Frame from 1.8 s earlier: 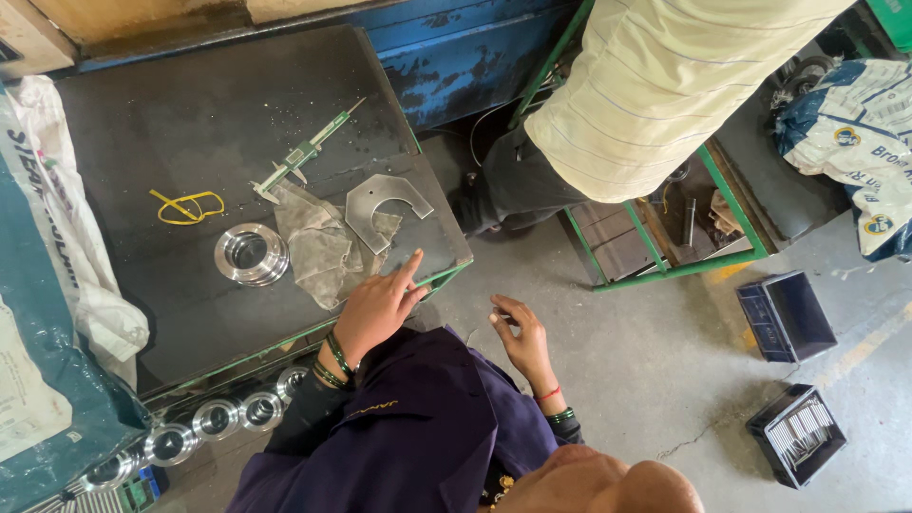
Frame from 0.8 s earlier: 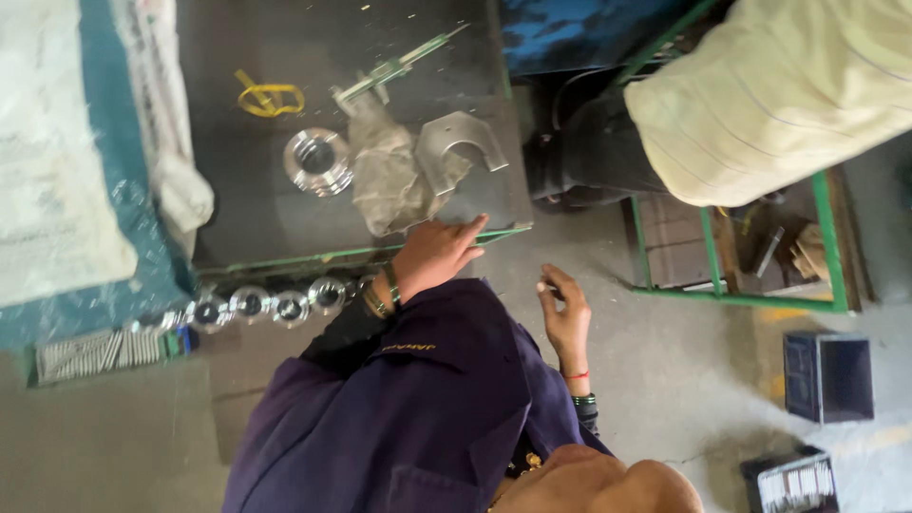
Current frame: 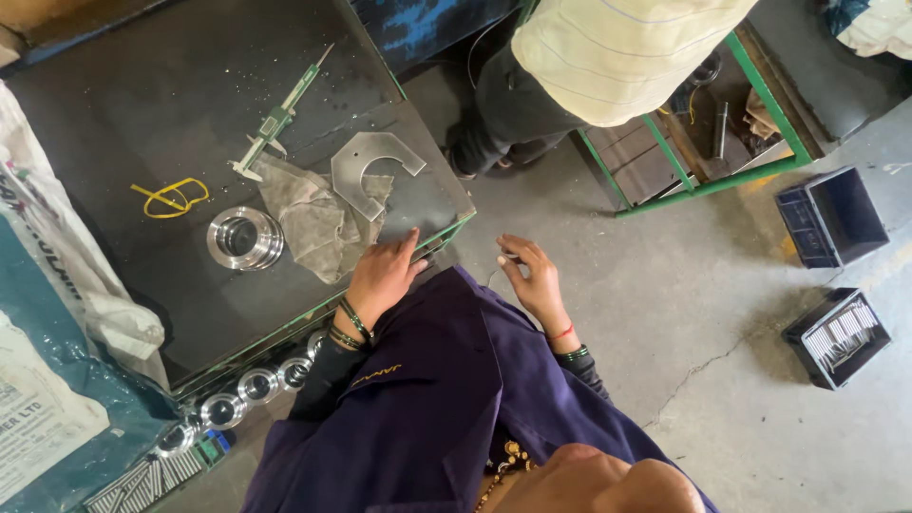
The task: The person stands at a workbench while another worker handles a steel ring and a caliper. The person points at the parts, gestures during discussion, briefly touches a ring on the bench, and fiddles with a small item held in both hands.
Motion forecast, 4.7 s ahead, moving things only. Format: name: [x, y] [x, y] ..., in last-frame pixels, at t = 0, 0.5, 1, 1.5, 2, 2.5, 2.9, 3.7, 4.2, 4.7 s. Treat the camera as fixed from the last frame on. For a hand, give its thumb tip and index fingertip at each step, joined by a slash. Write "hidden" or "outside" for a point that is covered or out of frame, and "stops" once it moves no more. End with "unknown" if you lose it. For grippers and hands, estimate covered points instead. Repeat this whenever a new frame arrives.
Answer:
grey cloth rag: [314, 218] [314, 218] [314, 218] [326, 220] [338, 218] [329, 224] stops
left hand: [423, 264]/[414, 230] [441, 265]/[432, 237] [404, 262]/[392, 243] [296, 183]/[277, 163] [307, 191]/[299, 190] [273, 148]/[270, 148] [277, 142]/[275, 140] [270, 154]/[260, 156] [266, 149]/[260, 146] [487, 229]/[489, 226]
right hand: [501, 260]/[500, 240] [499, 246]/[497, 228] [469, 248]/[463, 230] [476, 260]/[472, 244] [483, 262]/[477, 246] [491, 262]/[487, 245] [513, 268]/[510, 252] [506, 268]/[503, 253] [508, 271]/[504, 256] [511, 272]/[514, 246]

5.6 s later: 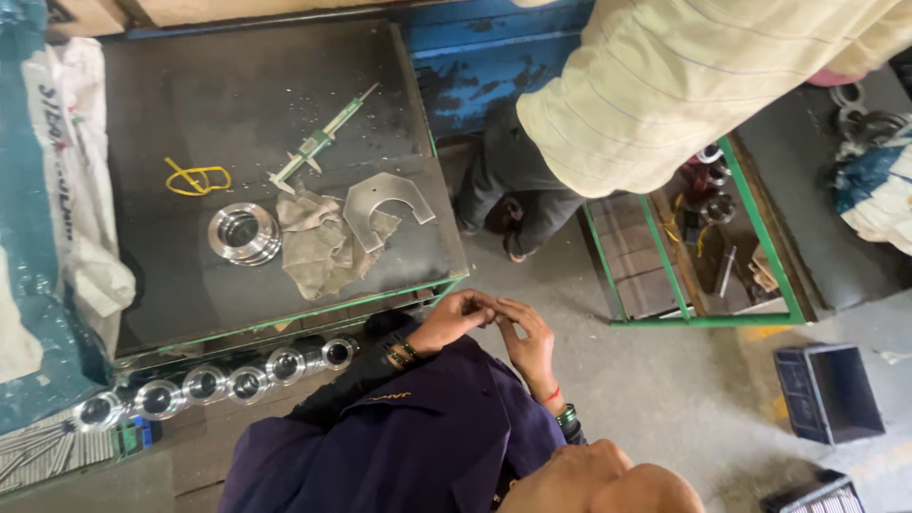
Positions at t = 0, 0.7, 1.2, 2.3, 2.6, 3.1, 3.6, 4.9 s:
tiny thin metal piece: [494, 311] [491, 273] [467, 258] [409, 198] [404, 196] [412, 208] [423, 229] [428, 235]
left hand: [494, 311]/[499, 305] [494, 273]/[496, 276] [468, 260]/[475, 260] [413, 204]/[420, 211] [402, 203]/[412, 206] [411, 216]/[421, 215] [413, 233]/[421, 227] [422, 236]/[429, 229]
right hand: [499, 316]/[497, 303] [492, 279]/[495, 268] [469, 263]/[470, 252] [411, 201]/[410, 190] [404, 199]/[405, 188] [415, 209]/[415, 198] [430, 231]/[429, 219] [436, 239]/[435, 227]

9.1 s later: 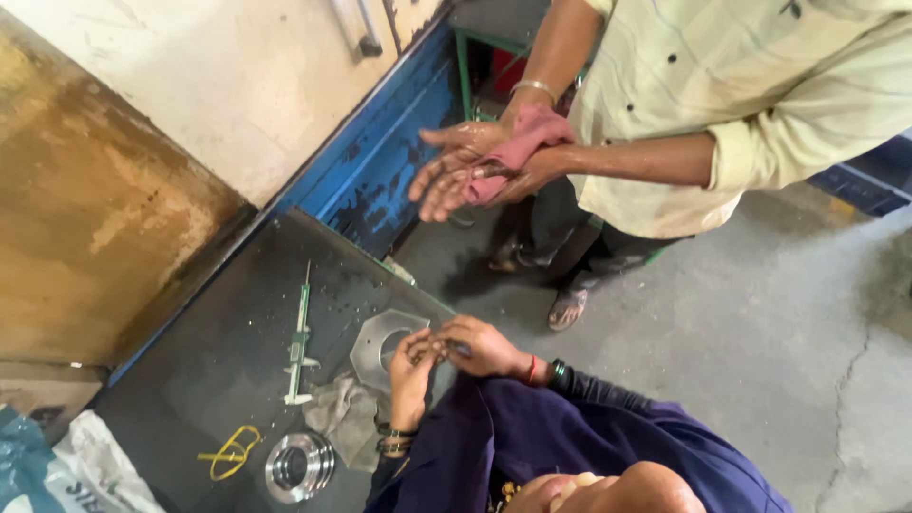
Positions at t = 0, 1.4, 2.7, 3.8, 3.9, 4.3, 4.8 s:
left hand: [438, 340]/[430, 325] [422, 348]/[422, 337] [432, 349]/[439, 348] [404, 328]/[415, 328] [390, 312]/[401, 304] [387, 303]/[394, 282] [394, 306]/[394, 294]

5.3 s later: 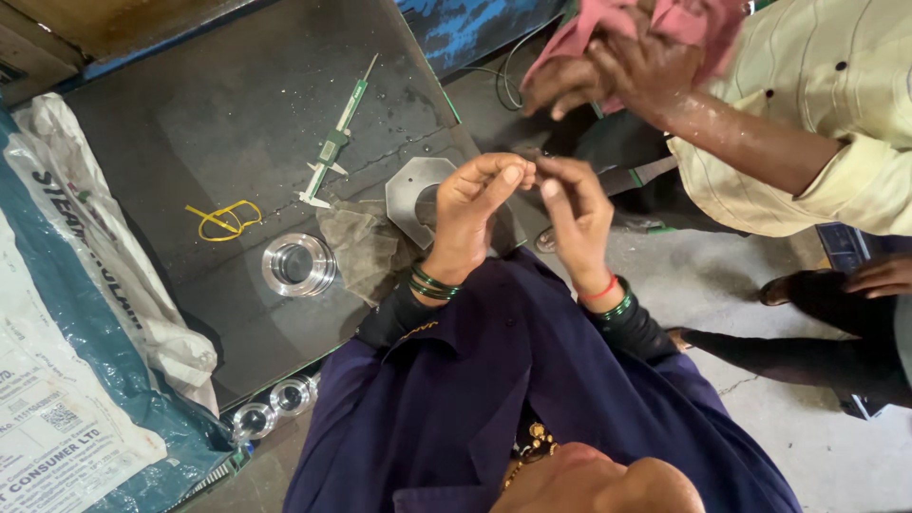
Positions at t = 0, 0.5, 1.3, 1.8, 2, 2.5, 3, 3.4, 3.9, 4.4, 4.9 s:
left hand: [510, 172]/[519, 164] [512, 189]/[518, 177] [531, 210]/[531, 198] [519, 217]/[527, 207] [439, 208]/[447, 203] [370, 248]/[373, 247] [402, 242]/[406, 245] [374, 241]/[381, 248] [344, 264]/[325, 252] [424, 246]/[408, 226] [448, 258]/[439, 241]
right hand: [546, 185]/[540, 168] [533, 184]/[519, 166] [550, 202]/[540, 196] [544, 228]/[541, 206] [579, 262]/[568, 257] [606, 354]/[597, 342] [614, 391]/[607, 387] [596, 358]/[579, 356] [567, 346]/[552, 347] [625, 405]/[613, 392] [628, 421]/[614, 409]

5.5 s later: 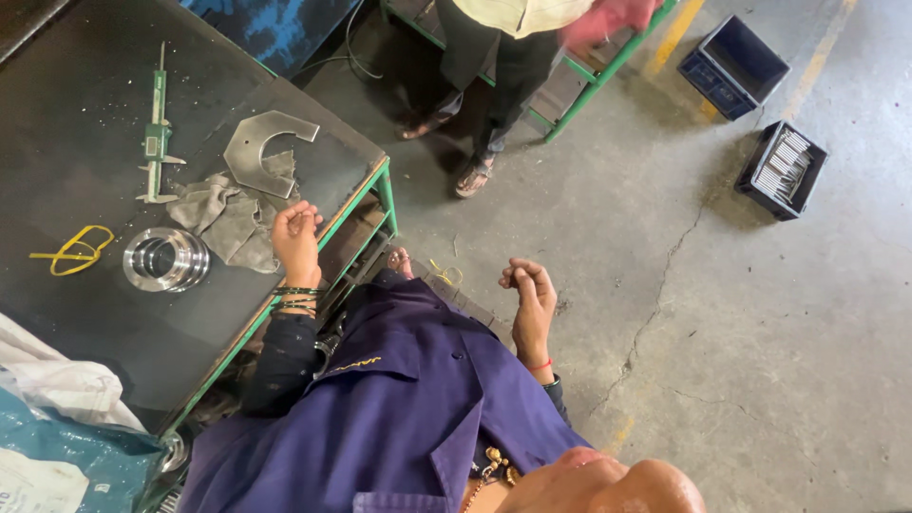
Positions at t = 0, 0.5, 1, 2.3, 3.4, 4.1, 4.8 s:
left hand: [309, 199]/[304, 191] [328, 188]/[323, 178] [361, 164]/[358, 156] [99, 300]/[30, 340] [174, 274]/[108, 292] [136, 181]/[55, 167] [38, 484]/[22, 468]
right hand: [523, 271]/[513, 265] [546, 268]/[530, 267] [571, 270]/[556, 267] [385, 272]/[382, 270] [438, 247]/[434, 244] [611, 264]/[618, 247] outside/[787, 478]

